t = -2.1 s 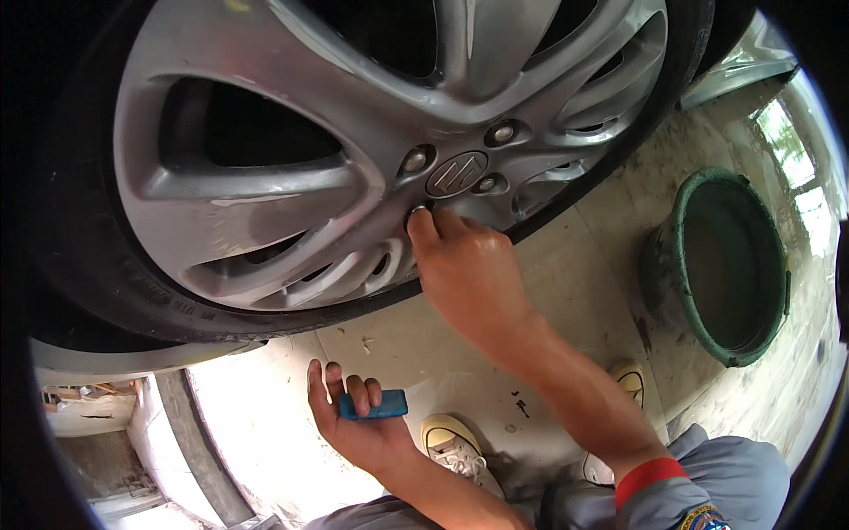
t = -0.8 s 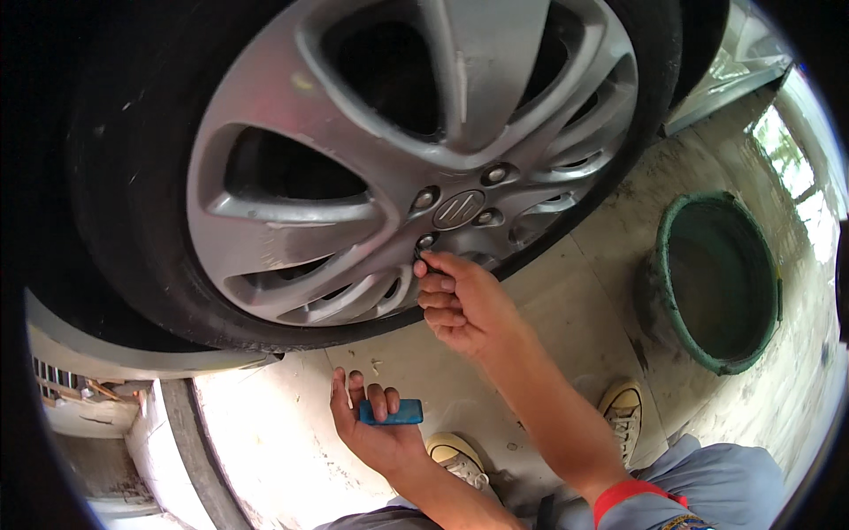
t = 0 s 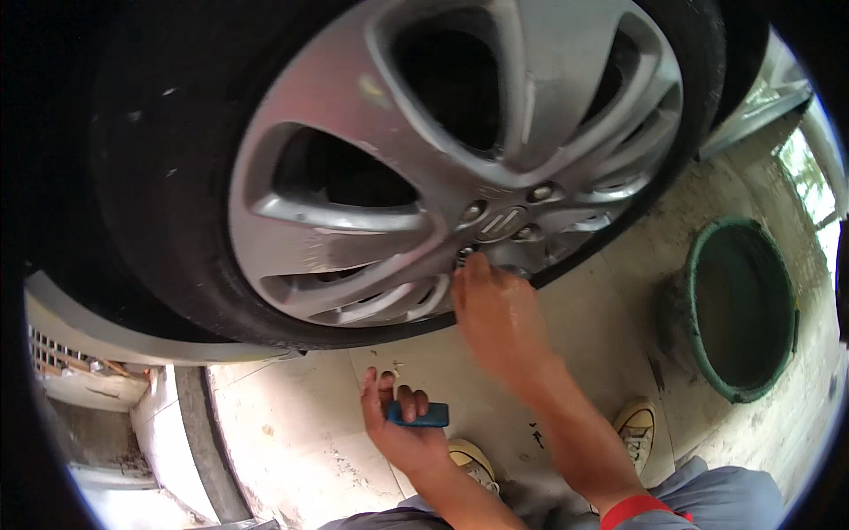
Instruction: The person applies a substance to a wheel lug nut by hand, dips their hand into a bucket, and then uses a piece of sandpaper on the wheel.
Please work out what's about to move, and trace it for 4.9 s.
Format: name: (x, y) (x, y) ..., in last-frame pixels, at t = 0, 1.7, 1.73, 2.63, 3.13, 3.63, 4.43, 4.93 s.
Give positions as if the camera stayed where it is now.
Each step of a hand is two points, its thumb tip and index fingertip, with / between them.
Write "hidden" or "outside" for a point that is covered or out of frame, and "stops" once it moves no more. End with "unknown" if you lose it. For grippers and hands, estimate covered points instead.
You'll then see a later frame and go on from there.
small blue sanding block: (417, 415) (442, 403) (440, 404) (414, 414) (413, 413) (424, 405) stops
folded piece of dark sandpaper: (464, 258) (467, 273) (469, 275) (484, 268) (479, 252) (482, 271) (481, 258) (476, 257)
left hand: (364, 383)/(372, 374) (391, 370)/(399, 359) (389, 372)/(397, 360) (366, 386)/(374, 375) (364, 384)/(373, 372) (377, 375)/(383, 366) stops
right hand: (459, 278)/(475, 283) (473, 257)/(462, 291) (476, 257)/(465, 291) (494, 248)/(481, 264) (474, 264)/(495, 270) (471, 254)/(477, 280) (486, 245)/(470, 265) (476, 275)/(494, 271)

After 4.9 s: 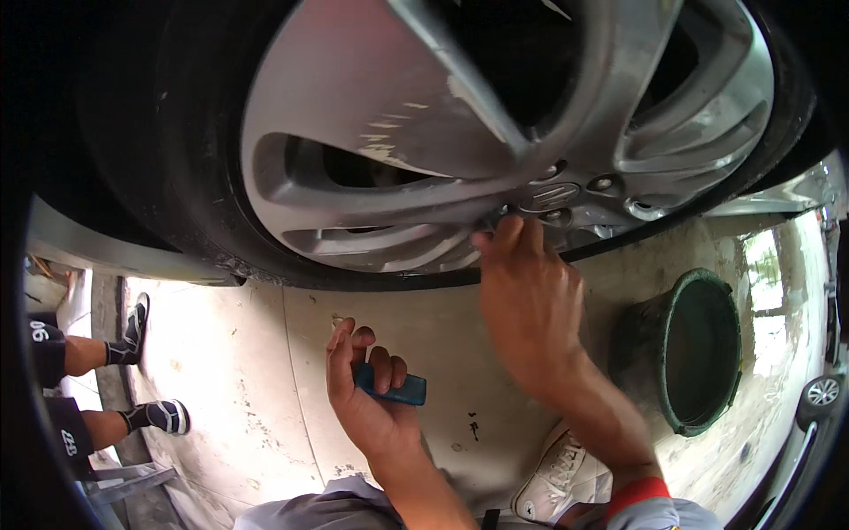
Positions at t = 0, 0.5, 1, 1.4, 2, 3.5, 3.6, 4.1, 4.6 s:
small blue sanding block: (390, 383) (383, 385) (417, 375) (404, 368) (411, 374) (403, 377) (418, 375) (399, 382) (401, 383)
folded piece of dark sandpaper: (495, 225) (543, 253) (581, 277) (579, 277) (576, 278) (492, 236) (498, 231) (512, 225) (517, 236)
left hand: (335, 338)/(346, 324) (332, 340)/(341, 324) (368, 327)/(379, 314) (360, 321)/(370, 311) (365, 326)/(374, 314) (357, 328)/(367, 316) (371, 324)/(381, 312) (352, 331)/(362, 319) (348, 336)/(361, 326)
right hand: (487, 245)/(512, 248) (517, 239)/(525, 246) (602, 294)/(592, 281) (680, 367)/(681, 360) (583, 290)/(585, 282) (500, 223)/(489, 239) (503, 220)/(493, 235) (503, 226)/(512, 247) (500, 221)/(503, 237)

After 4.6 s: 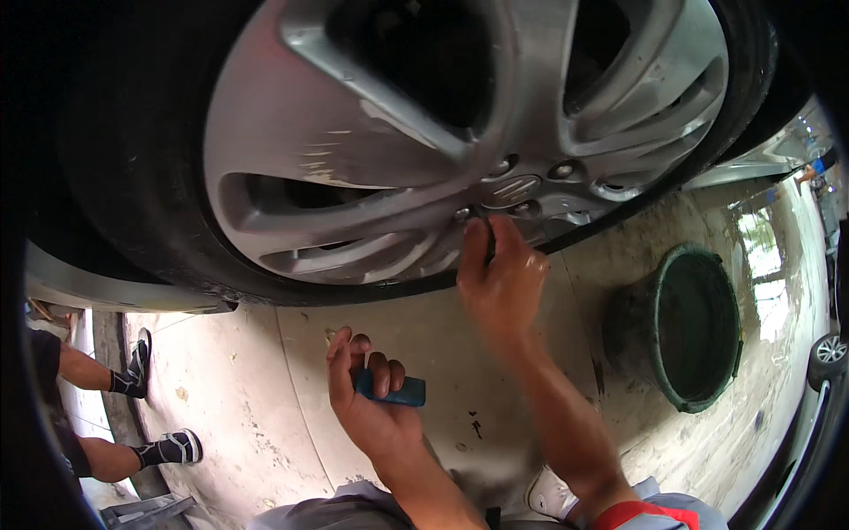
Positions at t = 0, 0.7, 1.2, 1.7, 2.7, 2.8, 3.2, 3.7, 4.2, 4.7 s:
small blue sanding block: (390, 387) (361, 393) (370, 391) (372, 401) (360, 401) (365, 395) (379, 389) (373, 390) (360, 395) (366, 394)
folded piece of dark sandpaper: (487, 233) (465, 233) (491, 221) (486, 215) (468, 226) (486, 227) (475, 231) (467, 216) (478, 225) (478, 234)
left hand: (336, 346)/(347, 336) (310, 357)/(320, 343) (313, 357)/(322, 343) (310, 362)/(319, 345) (302, 362)/(309, 355) (306, 360)/(313, 355) (318, 354)/(326, 350) (317, 351)/(325, 347) (307, 359)/(314, 355) (309, 357)/(316, 351)
right hand: (468, 221)/(474, 236) (464, 222)/(467, 240) (475, 222)/(475, 239) (477, 223)/(486, 227) (475, 225)/(475, 243) (470, 226)/(471, 243) (469, 218)/(446, 237) (451, 235)/(475, 246) (483, 217)/(474, 238) (476, 227)/(462, 249)

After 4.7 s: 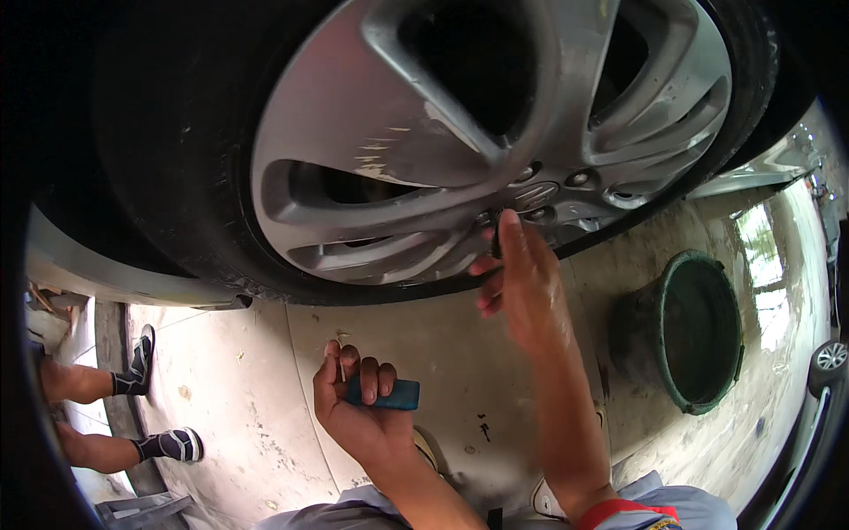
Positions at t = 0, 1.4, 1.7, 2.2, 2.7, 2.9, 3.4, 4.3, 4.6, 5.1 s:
small blue sanding block: (382, 392) (393, 390) (397, 387) (407, 377) (417, 374) (422, 376) (410, 374) (415, 372) (425, 376) (406, 377)
folded piece of dark sandpaper: (495, 237) (473, 231) (530, 249) (601, 249) (652, 250) (604, 210) (597, 186) (595, 192) (592, 198) (591, 191)
left hand: (326, 354)/(333, 349) (337, 354)/(345, 349) (346, 351)/(352, 348) (352, 342)/(358, 346) (367, 341)/(373, 345) (369, 342)/(376, 346) (363, 345)/(368, 345) (367, 339)/(373, 337) (376, 337)/(379, 335) (357, 344)/(361, 341)
right hand: (493, 230)/(480, 252) (472, 229)/(469, 240) (539, 242)/(539, 262) (685, 325)/(689, 313) (659, 261)/(668, 265) (602, 229)/(615, 236) (593, 201)/(602, 219) (589, 196)/(566, 210) (582, 189)/(572, 205) (584, 189)/(588, 210)

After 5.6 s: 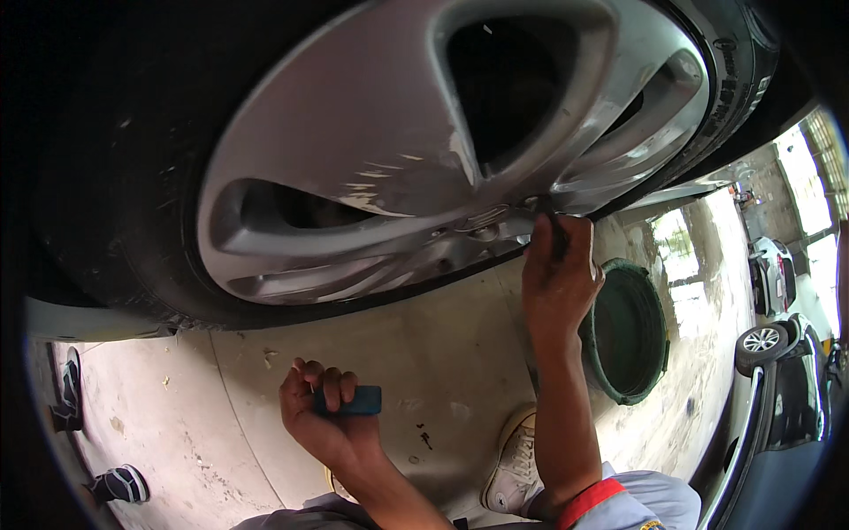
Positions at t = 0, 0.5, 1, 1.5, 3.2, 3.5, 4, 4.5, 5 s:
small blue sanding block: (348, 399) (348, 398) (354, 398) (350, 401) (351, 398) (353, 399) (365, 393) (352, 397) (351, 397)
folded piece of dark sandpaper: (552, 224) (544, 217) (546, 208) (552, 215) (538, 209) (539, 207) (536, 222) (540, 213) (530, 221)
left hand: (293, 369)/(297, 369) (294, 368)/(299, 364) (297, 366)/(300, 365) (295, 368)/(300, 367) (295, 365)/(302, 366) (296, 367)/(302, 365) (312, 359)/(318, 361) (298, 368)/(303, 367) (298, 365)/(305, 364)
right hand: (548, 222)/(555, 224) (540, 225)/(553, 235) (541, 216)/(542, 242) (535, 215)/(540, 235) (543, 213)/(535, 206) (548, 205)/(543, 205) (534, 207)/(540, 213) (552, 205)/(535, 207) (521, 205)/(521, 229)

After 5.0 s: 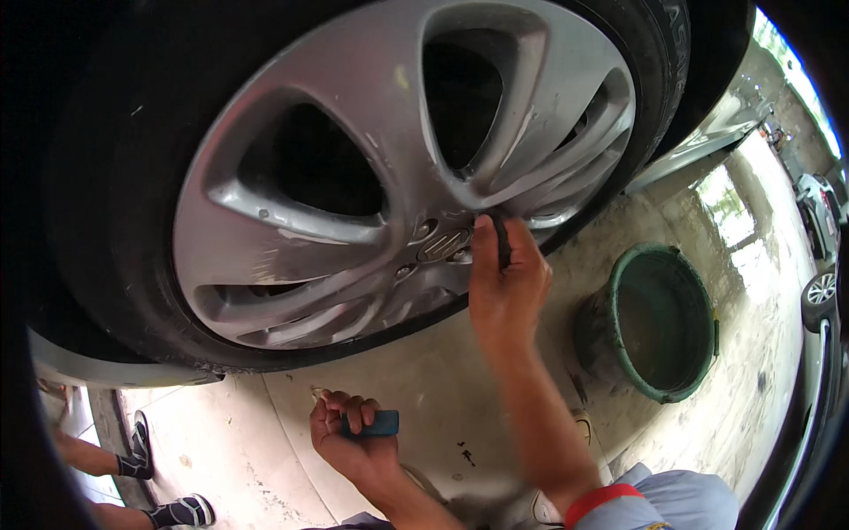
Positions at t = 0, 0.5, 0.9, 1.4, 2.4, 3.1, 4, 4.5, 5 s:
small blue sanding block: (369, 423) (374, 425) (371, 426) (359, 428) (377, 385) (423, 410) (425, 404) (416, 410) (418, 410)
folded piece of dark sandpaper: (499, 237) (486, 234) (483, 223) (495, 219) hidden (590, 251) (474, 233) (473, 241) (480, 216)
left hand: (321, 399)/(326, 397) (325, 401)/(329, 399) (322, 404)/(326, 400) (309, 407)/(313, 403) (357, 380)/(361, 373) (415, 383)/(413, 370) (415, 378)/(414, 365) (402, 383)/(401, 371) (404, 382)/(403, 370)
right hand: (483, 224)/(492, 248) (472, 245)/(491, 258) (493, 247)/(500, 244) (513, 252)/(513, 243) (637, 342)/(640, 340) (594, 260)/(597, 250) (485, 223)/(471, 236) (475, 265)/(505, 255) (475, 225)/(496, 242)

